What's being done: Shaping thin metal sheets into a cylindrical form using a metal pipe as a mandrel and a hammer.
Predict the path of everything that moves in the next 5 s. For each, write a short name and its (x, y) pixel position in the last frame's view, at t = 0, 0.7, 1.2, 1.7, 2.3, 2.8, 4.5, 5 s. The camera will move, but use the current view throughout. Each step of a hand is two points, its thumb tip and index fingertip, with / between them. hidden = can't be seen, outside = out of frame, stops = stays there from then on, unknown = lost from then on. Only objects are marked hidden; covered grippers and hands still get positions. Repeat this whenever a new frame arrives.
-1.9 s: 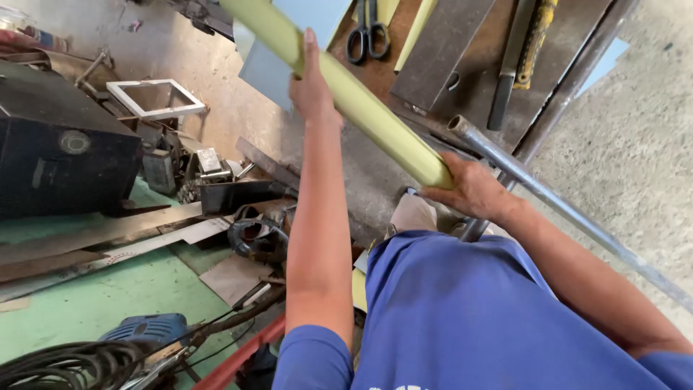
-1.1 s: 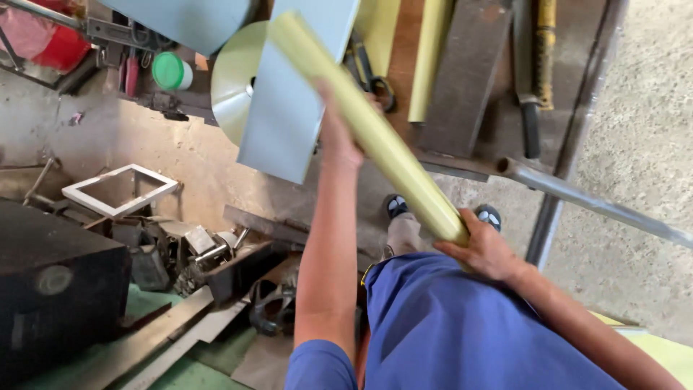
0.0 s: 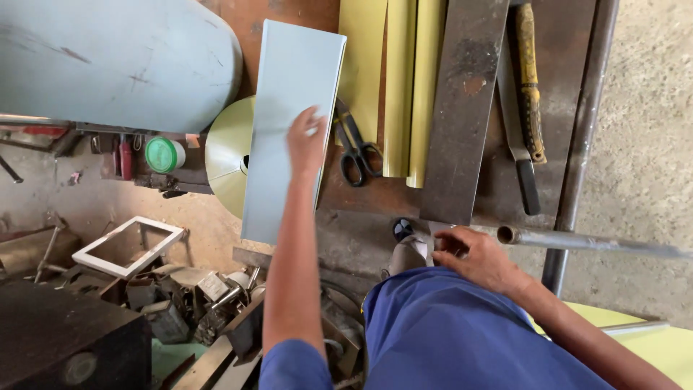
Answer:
yellow rolled sheet-metal tube: (398, 74) (398, 74) (398, 74) (398, 74) (390, 53) (426, 161) (382, 19) (385, 36)
yellow sheet-metal cone: hidden hidden hidden outside outside (255, 19) outside hidden
left hand: (324, 120)/(316, 108) (268, 131)/(251, 124) outside outside outside outside outside unknown
right hand: (436, 255)/(437, 237) (394, 99)/(418, 67) (399, 99)/(429, 58) (403, 100)/(433, 61) (398, 93)/(426, 49) (484, 240)/(496, 193) (373, 29)/(393, 16) (382, 52)/(408, 7)

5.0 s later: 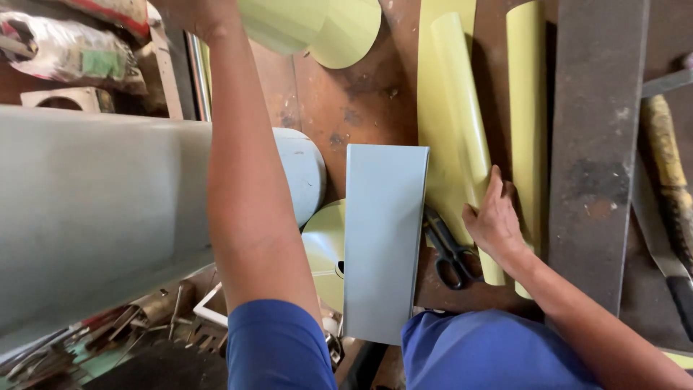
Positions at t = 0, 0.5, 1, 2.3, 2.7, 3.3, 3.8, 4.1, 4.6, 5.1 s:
yellow and pale blue metal sheet with folded edges: (383, 241) (383, 241) (377, 222) outside outside outside outside outside outside (667, 363)
right hand: (466, 209)/(501, 165) (464, 199)/(497, 159) (417, 300)/(421, 284) outside outside outside outside outside outside outside

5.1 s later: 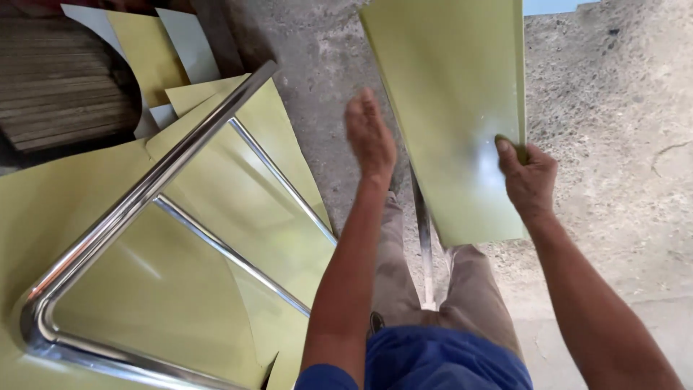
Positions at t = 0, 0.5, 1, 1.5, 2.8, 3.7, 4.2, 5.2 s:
yellow and pale blue metal sheet with folded edges: (460, 119) (447, 118) (449, 114) (428, 144) (471, 104) (430, 99) (429, 111) (421, 99)
left hand: (370, 87)/(365, 84) (385, 63)/(395, 76) (374, 56)/(392, 55) (398, 104)/(419, 109) (415, 119)/(427, 131) (400, 133)/(417, 143) (385, 70)/(375, 77) (372, 92)/(377, 101)
right hand: (499, 144)/(501, 160) (465, 105)/(481, 110) (471, 96)/(480, 110) (429, 100)/(441, 76) (478, 116)/(492, 108) (453, 38)/(436, 52) (452, 99)/(462, 111) (438, 118)/(445, 118)

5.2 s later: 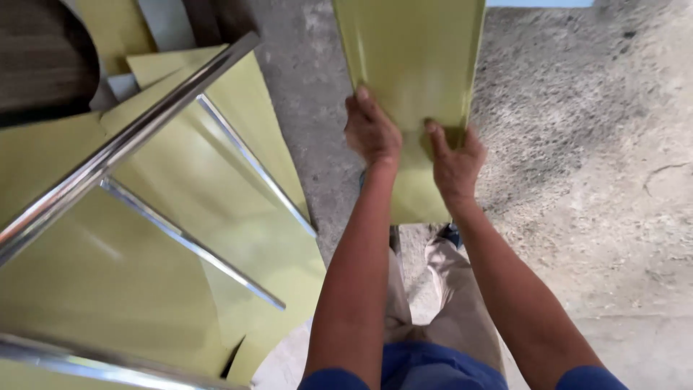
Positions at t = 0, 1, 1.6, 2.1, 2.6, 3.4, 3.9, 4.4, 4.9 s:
yellow and pale blue metal sheet with folded edges: (415, 103) (416, 110) (421, 119) (421, 140) (426, 129) (413, 136) (411, 162) (409, 131) (443, 124)
left hand: (363, 90)/(366, 98) (372, 110)/(383, 116) (375, 120)/(387, 127) (401, 149)/(413, 161) (374, 114)/(403, 121) (360, 114)/(385, 122) (377, 177)/(394, 183) (363, 116)/(388, 119) (404, 133)/(421, 145)
right hand: (432, 126)/(438, 125) (435, 127)/(432, 149) (427, 143)/(428, 153) (426, 144)/(425, 128) (443, 134)/(431, 146) (441, 137)/(419, 154) (433, 166)/(407, 172) (435, 121)/(419, 144) (475, 131)/(442, 134)

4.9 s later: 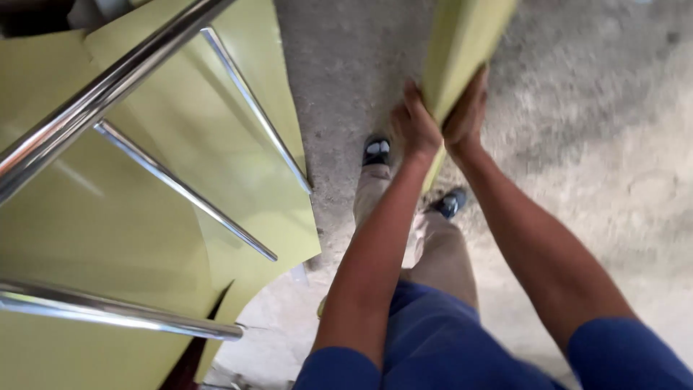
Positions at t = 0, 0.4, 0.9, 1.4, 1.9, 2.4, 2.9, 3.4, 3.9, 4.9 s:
yellow and pale blue metal sheet with folded edges: (450, 76) (434, 87) (410, 94) (408, 164) (403, 135) (419, 169) (412, 153) (412, 161) (409, 156) (413, 117)
left hand: (409, 86)/(427, 103) (385, 70)/(410, 79) (370, 101)/(390, 112) (366, 145)/(386, 153) (364, 122)/(384, 138) (380, 158)/(397, 175) (371, 99)/(399, 115) (378, 109)/(404, 117) (383, 93)/(406, 99) (385, 92)/(382, 78)
right hand: (484, 79)/(449, 88) (460, 84)/(438, 108) (445, 103)/(420, 91) (413, 154)/(424, 128) (433, 124)/(415, 117) (442, 161)/(421, 159) (444, 66)/(407, 76) (451, 83)/(418, 101) (453, 61)/(420, 86) (406, 137)/(405, 146)

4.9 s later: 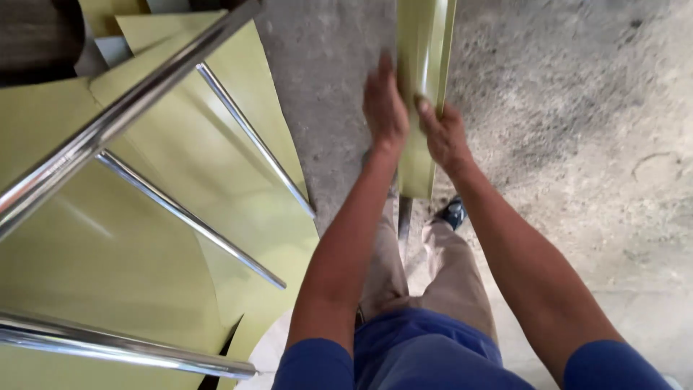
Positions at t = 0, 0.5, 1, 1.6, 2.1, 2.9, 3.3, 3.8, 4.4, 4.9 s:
yellow and pale blue metal sheet with folded edges: (421, 92) (433, 113) (435, 118) (432, 101) (427, 97) (409, 86) (403, 81) (402, 90) (400, 120) (401, 115)
left hand: (396, 64)/(391, 55) (397, 135)/(415, 139) (406, 141)/(410, 129) (404, 107)/(415, 111) (404, 112)/(404, 99) (384, 98)/(406, 103) (379, 91)/(399, 104) (374, 72)/(399, 91) (377, 72)/(401, 81) (391, 57)/(395, 62)
right hand: (414, 111)/(413, 122) (440, 129)/(422, 132) (446, 137)/(449, 124) (451, 138)/(430, 124) (449, 134)/(425, 128) (443, 82)/(415, 92) (438, 84)/(411, 97) (435, 8)/(403, 46) (426, 51)/(403, 69) outside/(414, 28)

